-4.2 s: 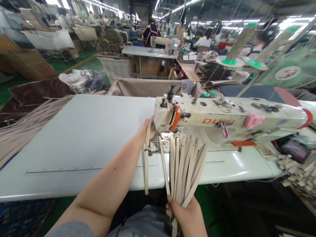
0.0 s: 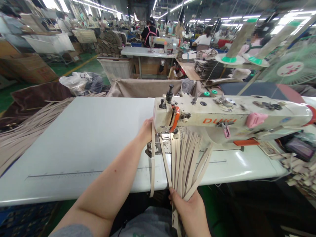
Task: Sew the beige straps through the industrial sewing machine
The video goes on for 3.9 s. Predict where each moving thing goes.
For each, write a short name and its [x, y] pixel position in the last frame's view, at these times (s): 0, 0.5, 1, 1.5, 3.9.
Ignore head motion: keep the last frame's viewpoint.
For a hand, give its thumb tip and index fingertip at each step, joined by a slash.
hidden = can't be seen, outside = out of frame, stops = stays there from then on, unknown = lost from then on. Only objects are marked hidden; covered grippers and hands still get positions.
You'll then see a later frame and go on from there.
bundle of beige straps: [184, 171] [184, 170] [184, 171] [185, 179] [185, 176]
right hand: [170, 185]/[174, 185] [169, 183]/[174, 182] [171, 183]/[174, 180] [174, 201]/[173, 200] [168, 189]/[172, 194]

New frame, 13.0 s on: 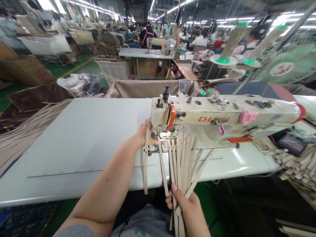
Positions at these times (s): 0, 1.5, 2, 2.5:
right hand: [172, 181]/[170, 190] [169, 193]/[172, 200] [165, 189]/[169, 197] [165, 180]/[168, 187]

